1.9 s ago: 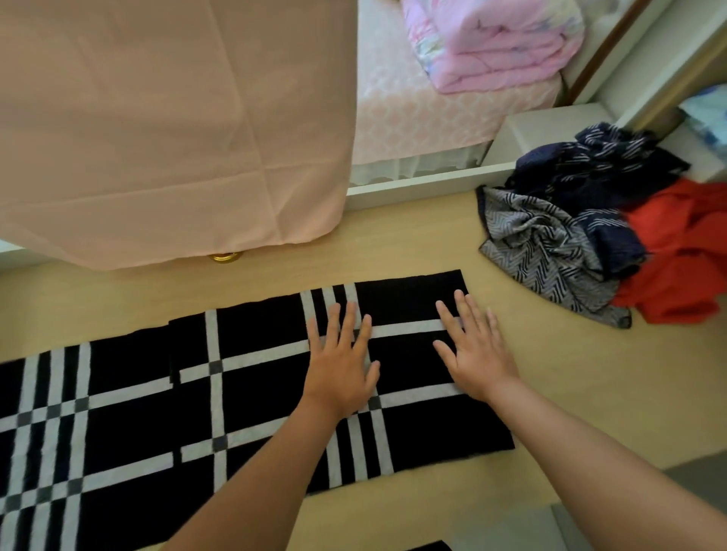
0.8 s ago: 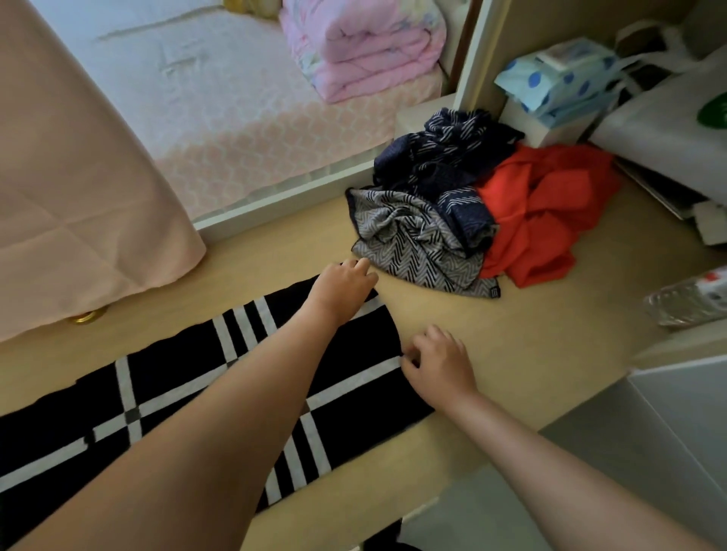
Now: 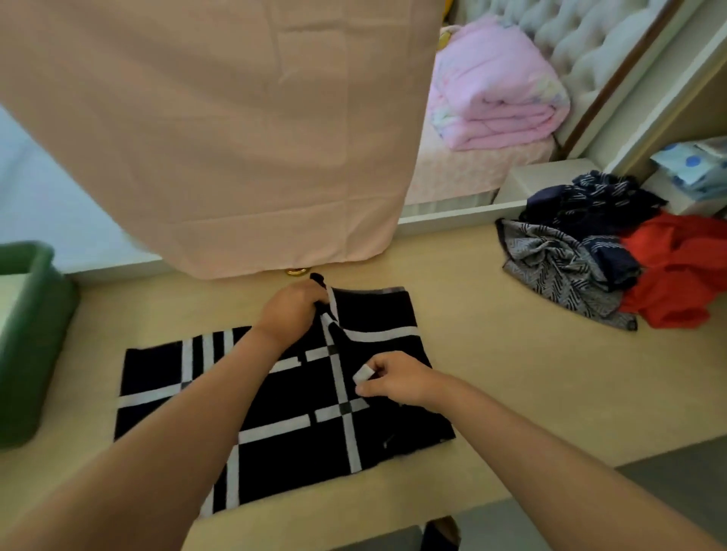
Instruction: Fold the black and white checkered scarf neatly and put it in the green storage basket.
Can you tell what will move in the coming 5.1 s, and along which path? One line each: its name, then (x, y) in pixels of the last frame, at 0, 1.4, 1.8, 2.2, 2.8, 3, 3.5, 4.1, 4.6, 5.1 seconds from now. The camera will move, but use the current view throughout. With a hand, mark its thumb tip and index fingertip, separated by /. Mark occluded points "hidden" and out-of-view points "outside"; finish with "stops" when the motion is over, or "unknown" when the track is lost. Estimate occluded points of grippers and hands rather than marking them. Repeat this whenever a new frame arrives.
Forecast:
black and white checkered scarf: (290, 403) (289, 407) (292, 418) (273, 403) (273, 403) (269, 399) (268, 412) (341, 390) (358, 379) (350, 391)
left hand: (306, 306)/(326, 302) (295, 325)/(294, 312) (301, 358)/(306, 344) (320, 415)/(302, 373) (115, 445)/(106, 434) (97, 469)/(85, 478) (129, 441)/(139, 440) (341, 381)/(335, 390) (371, 379)/(377, 368) (332, 437)/(324, 399)
right hand: (354, 388)/(361, 384) (378, 322)/(370, 305) (364, 328)/(365, 304) (361, 385)/(354, 352) (191, 390)/(169, 382) (139, 386)/(95, 380) (178, 364)/(158, 366) (363, 320)/(343, 306) (409, 348)/(383, 324) (395, 420)/(392, 384)

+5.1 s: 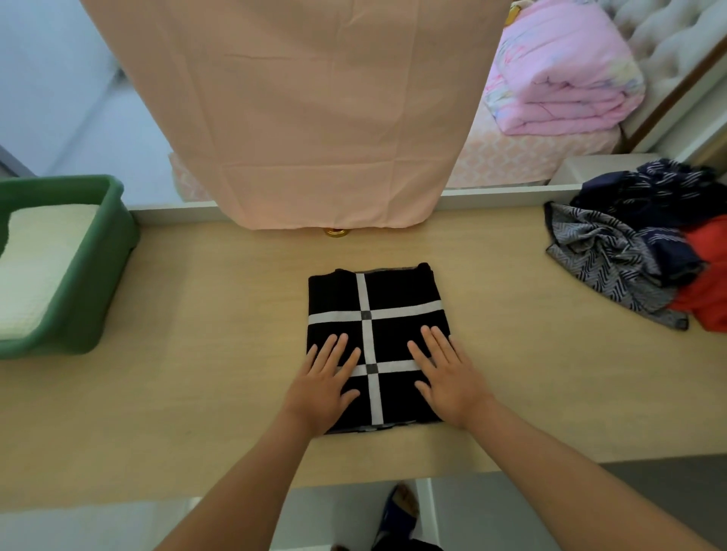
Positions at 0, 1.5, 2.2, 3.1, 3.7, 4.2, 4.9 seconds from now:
black and white checkered scarf: (377, 347) (393, 336) (393, 309) (389, 313) (378, 332) (374, 325) (397, 298)
left hand: (355, 385)/(351, 351) (348, 309)/(343, 304) (336, 281)/(328, 279) (373, 316)/(370, 288) (354, 345)/(350, 336) (363, 408)/(367, 330) (391, 276)/(395, 265)
right hand: (417, 379)/(418, 348) (439, 319)/(439, 325) (424, 269)/(427, 269) (409, 302)/(415, 270) (418, 362)/(386, 321) (398, 358)/(389, 331) (418, 284)/(415, 254)

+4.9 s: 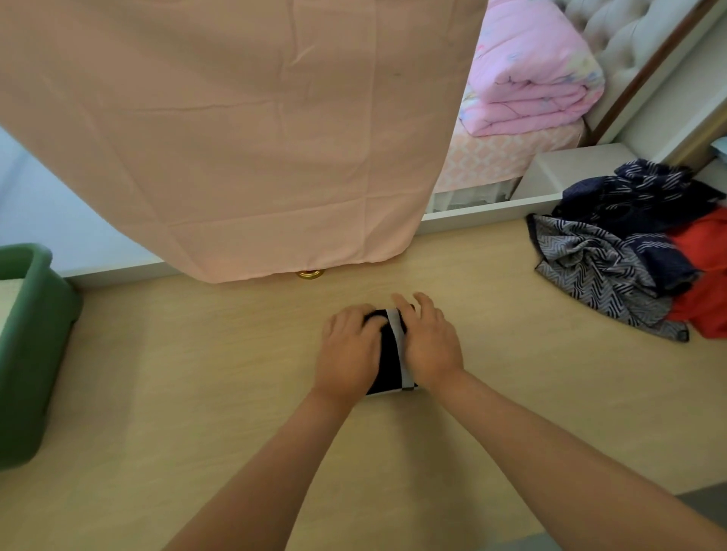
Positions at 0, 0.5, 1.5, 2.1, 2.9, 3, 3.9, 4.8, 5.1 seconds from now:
black and white checkered scarf: (386, 352) (375, 357) (93, 485) (103, 482) outside outside outside outside outside
left hand: (377, 332)/(380, 317) (374, 340)/(361, 307) (105, 487)/(90, 431) (112, 466)/(90, 451) outside outside outside outside outside
right hand: (407, 329)/(400, 296) (390, 344)/(387, 318) (110, 495)/(109, 446) (131, 496)/(129, 439) outside outside outside outside outside

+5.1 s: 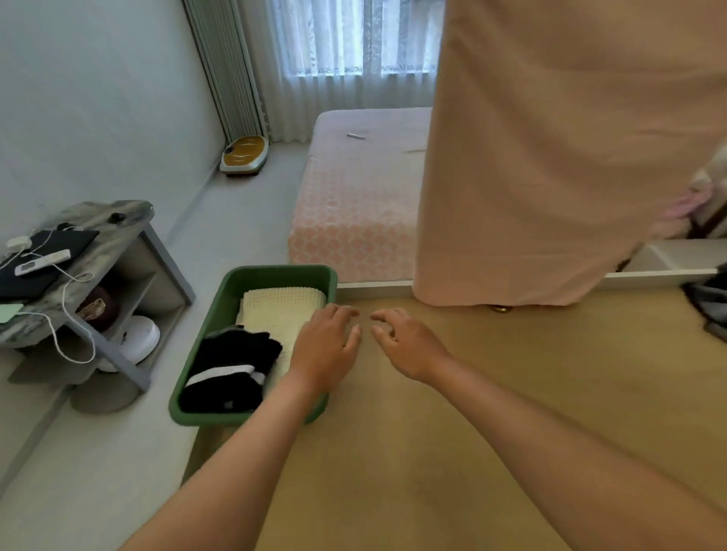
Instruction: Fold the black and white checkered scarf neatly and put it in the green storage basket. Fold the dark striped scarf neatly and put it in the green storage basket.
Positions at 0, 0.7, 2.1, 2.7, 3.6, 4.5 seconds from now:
dark striped scarf: (709, 301) (709, 301) (693, 335) (707, 334) (633, 359) (602, 376)
left hand: (358, 324)/(358, 311) outside outside outside (706, 278)/outside (687, 365)/(682, 330)
right hand: (372, 327)/(370, 315) outside outside outside outside (726, 389)/(712, 377)

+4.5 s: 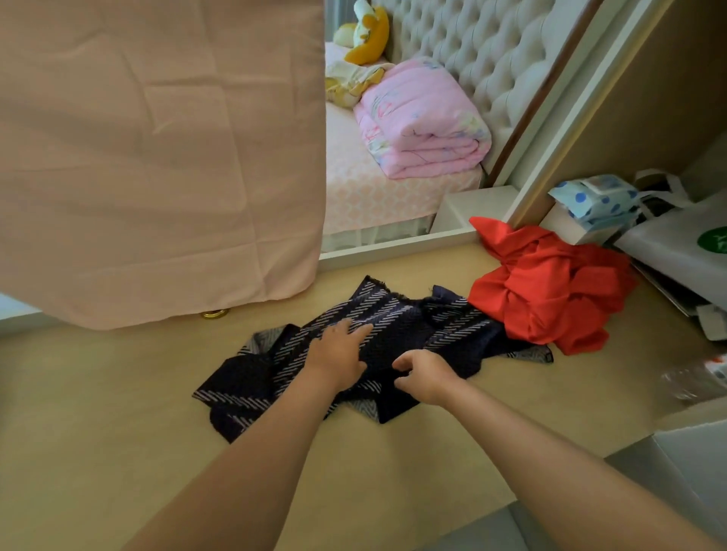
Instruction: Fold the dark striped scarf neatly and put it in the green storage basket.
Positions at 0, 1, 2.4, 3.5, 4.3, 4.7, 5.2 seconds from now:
dark striped scarf: (381, 347) (366, 369) (351, 358) (375, 365) (272, 515) (296, 444) (295, 430)
left hand: (362, 363)/(367, 321) (265, 382)/(254, 359) (262, 338)/(266, 340) (242, 449)/(216, 409) (155, 515)/(151, 491) (183, 438)/(188, 423) (141, 434)/(143, 445)
right hand: (394, 383)/(394, 367) (374, 390)/(367, 370) (420, 336)/(422, 316) (322, 407)/(320, 405) (307, 397)/(318, 412) (301, 388)/(291, 371) (290, 393)/(268, 363)

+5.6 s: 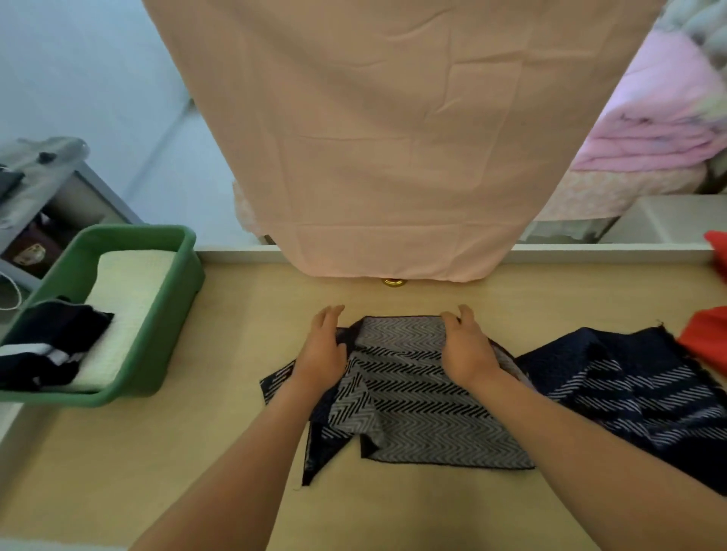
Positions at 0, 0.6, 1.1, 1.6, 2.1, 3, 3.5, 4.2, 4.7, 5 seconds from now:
dark striped scarf: (466, 398) (444, 396) (434, 389) (440, 384) (427, 370) (388, 365) (409, 380) (361, 379) (359, 434) (377, 421)
left hand: (340, 343)/(341, 310) (277, 370)/(291, 362) (262, 315)/(273, 305) (312, 367)/(305, 378) (260, 305)/(261, 299) (225, 387)/(231, 366) (271, 372)/(291, 362) (309, 393)/(322, 352) (295, 406)/(291, 420) (316, 387)/(322, 357)
right hand: (448, 351)/(445, 318) (339, 386)/(342, 397) (371, 365)/(369, 328) (367, 383)/(358, 355) (373, 371)/(362, 345) (398, 370)/(398, 380) (394, 402)/(387, 360) (348, 368)/(351, 378) (357, 415)/(362, 424) (394, 404)/(401, 369)

